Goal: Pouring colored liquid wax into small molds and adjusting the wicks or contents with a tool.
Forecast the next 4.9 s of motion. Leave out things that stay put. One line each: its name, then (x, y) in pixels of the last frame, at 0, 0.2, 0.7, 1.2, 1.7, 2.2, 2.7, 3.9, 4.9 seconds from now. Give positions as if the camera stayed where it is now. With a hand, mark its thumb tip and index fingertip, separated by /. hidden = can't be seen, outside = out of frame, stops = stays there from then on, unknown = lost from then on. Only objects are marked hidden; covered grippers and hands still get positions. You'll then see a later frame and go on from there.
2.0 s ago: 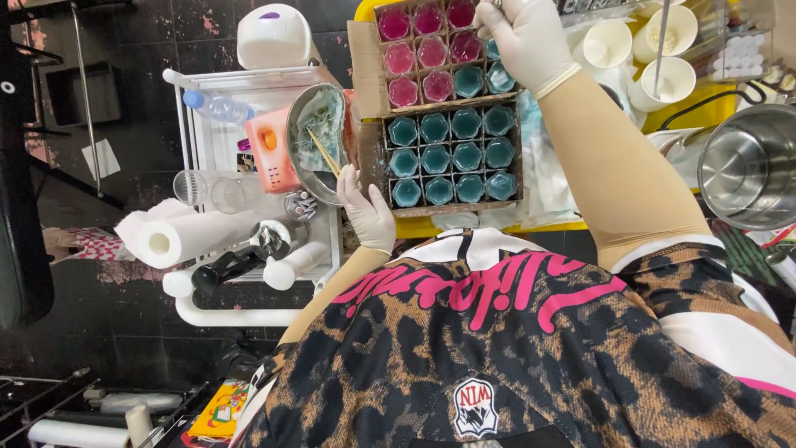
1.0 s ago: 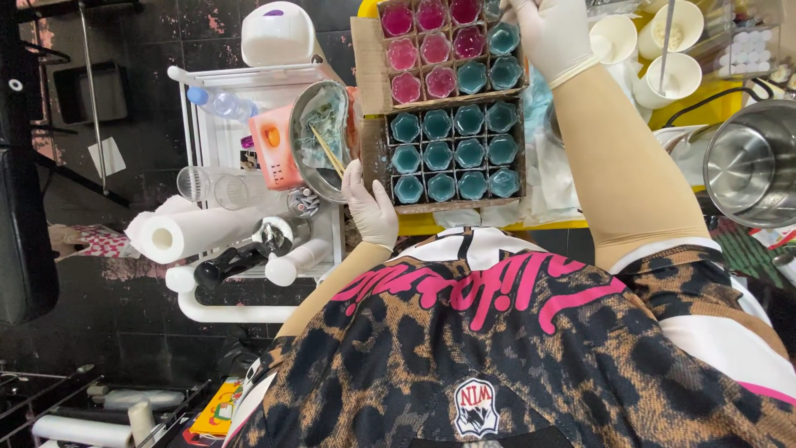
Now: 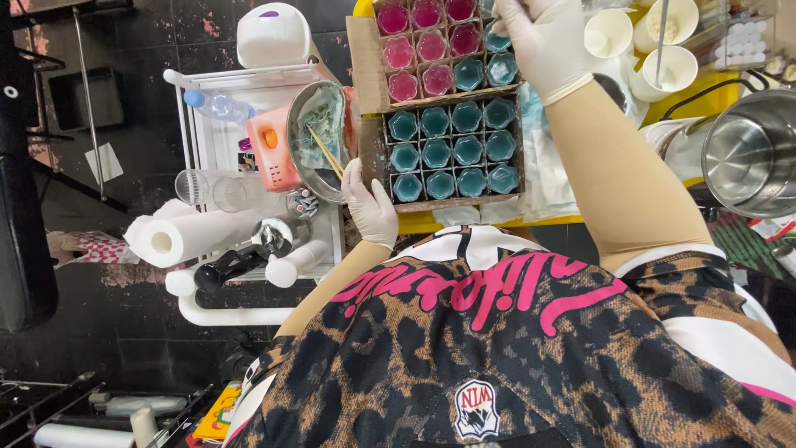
thin metal tool: (496, 20) (491, 21) (476, 23) (461, 25) (460, 14) (439, 5) (444, 11) (453, 17) (472, 27)
left hand: (375, 182)/(356, 160) (375, 182)/(356, 160) (354, 175)/(338, 157) (463, 33)/outside (467, 15)/(468, 1) (447, 7)/outside (452, 14)/(451, 4) (462, 18)/(463, 8) (478, 29)/(479, 22)
right hand: outside/(494, 5) outside (458, 29)/(460, 13) (453, 32)/(456, 13) (552, 190)/(552, 175) (671, 227)/(693, 228) (673, 211)/(680, 211) (667, 221)/(685, 216) (630, 227)/(628, 228)

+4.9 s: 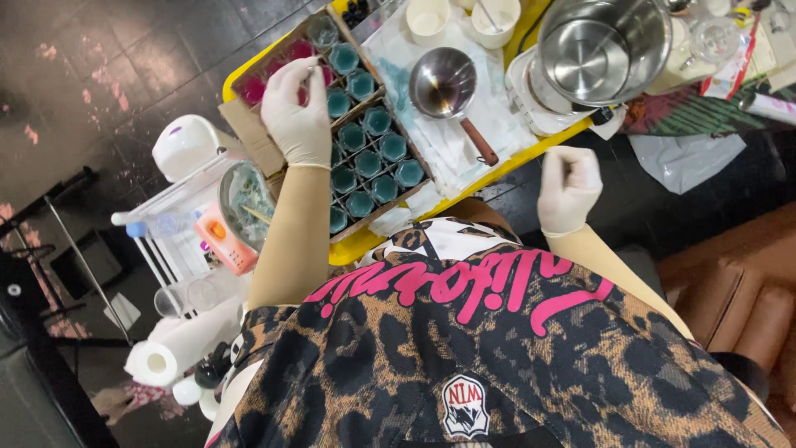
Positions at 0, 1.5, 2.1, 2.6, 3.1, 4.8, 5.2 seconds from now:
thin metal tool: (310, 70) (344, 33) (341, 38) (339, 16) (322, 53) (320, 43) (330, 50)
left hand: (315, 69)/(313, 63) (343, 216)/(330, 212) (334, 225)/(324, 214) (331, 230)/(321, 221) (347, 228)/(333, 220) stops
right hand: (552, 153)/(552, 154) (341, 45)/(338, 48) (339, 57)/(333, 58) (335, 28)/(332, 34) (324, 49)/(313, 57) (312, 47)/(307, 51) (320, 61)/(316, 64)

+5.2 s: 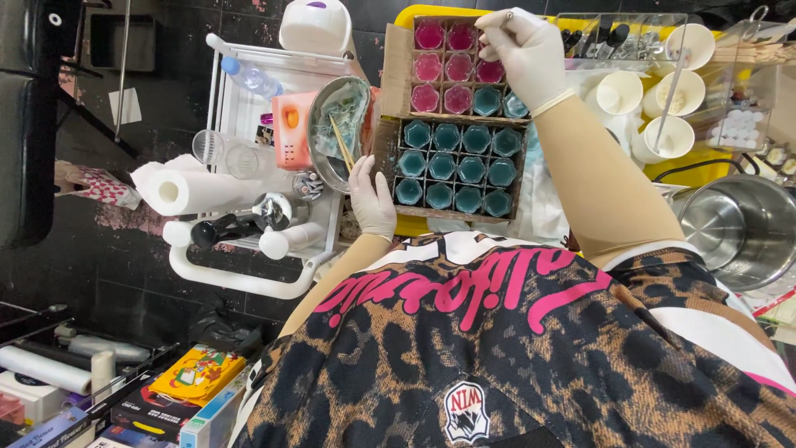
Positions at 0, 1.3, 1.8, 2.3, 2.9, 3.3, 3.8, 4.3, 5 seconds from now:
thin metal tool: (504, 24) (461, 44) (476, 32) (495, 33) (484, 49) (482, 38) (467, 8) (479, 27) (516, 51)
right hand: (489, 25)/(482, 24) (455, 47)/(445, 37) (462, 46)/(453, 43) (480, 39)/(472, 39) (472, 54)/(465, 50) (473, 45)/(466, 42) (462, 5)/(457, 11) (469, 34)/(462, 36) (496, 55)/(488, 51)

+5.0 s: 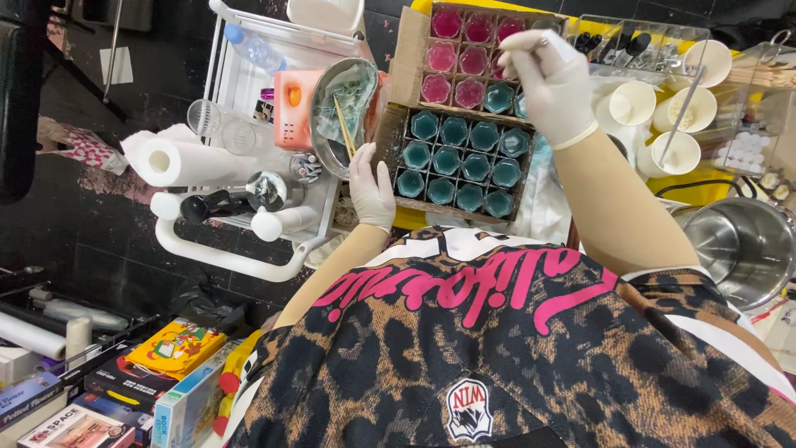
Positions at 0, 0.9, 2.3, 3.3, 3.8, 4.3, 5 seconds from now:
thin metal tool: (535, 47) (500, 80) (521, 47) (502, 66) (518, 60) (476, 45) (474, 58)
right hand: (514, 49)/(507, 45) (486, 84)/(479, 79) (504, 52)/(499, 50) (486, 74)/(479, 68) (498, 67)/(491, 61) (459, 56)/(452, 52) (458, 67)/(453, 62)

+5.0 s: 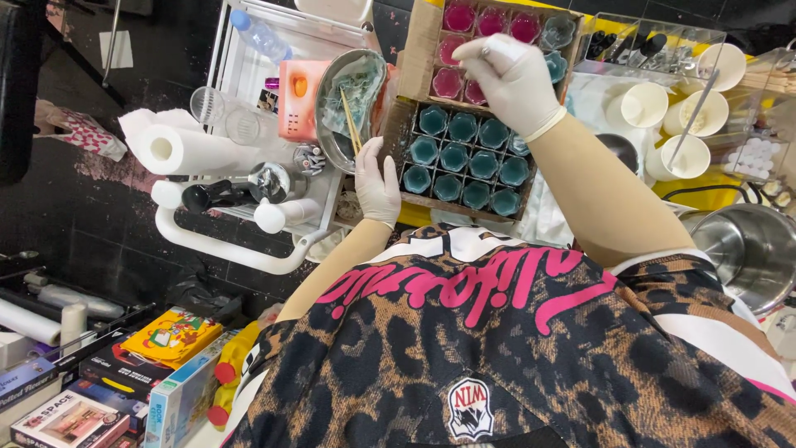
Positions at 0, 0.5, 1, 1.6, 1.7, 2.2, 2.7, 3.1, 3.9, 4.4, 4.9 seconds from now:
thin metal tool: (481, 53) (493, 54) (478, 52) (463, 71) (462, 70) (444, 79) (437, 83) (464, 61) (521, 27) (495, 15) (468, 28)
right hand: (465, 62)/(460, 56) (477, 57)/(471, 52) (462, 59)/(456, 51) (453, 77)/(446, 71) (448, 77)/(442, 71) (436, 85)/(432, 81) (431, 90)/(424, 88) (452, 68)/(446, 65) (493, 37)/(486, 35) (473, 19)/(468, 17) (463, 32)/(455, 27)

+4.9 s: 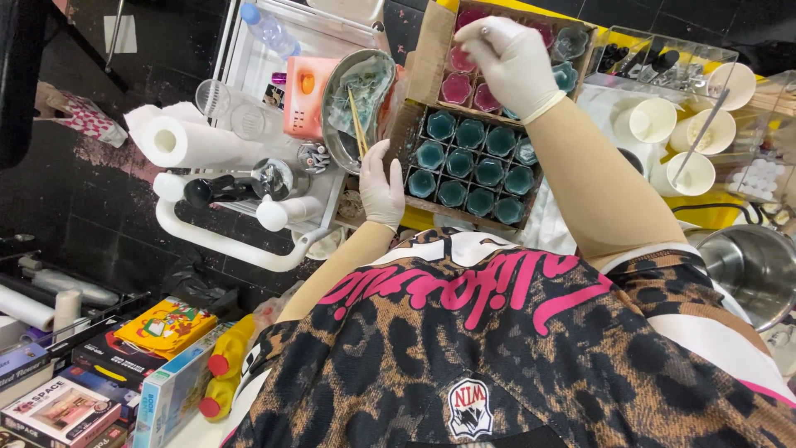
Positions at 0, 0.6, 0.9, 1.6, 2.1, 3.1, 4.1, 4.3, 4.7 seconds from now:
thin metal tool: (480, 34) (489, 25) (483, 28) (494, 4) outside outside outside outside outside
right hand: (474, 37)/(467, 32) (472, 36)/(466, 31) (466, 37)/(461, 30) outside outside outside outside outside outside

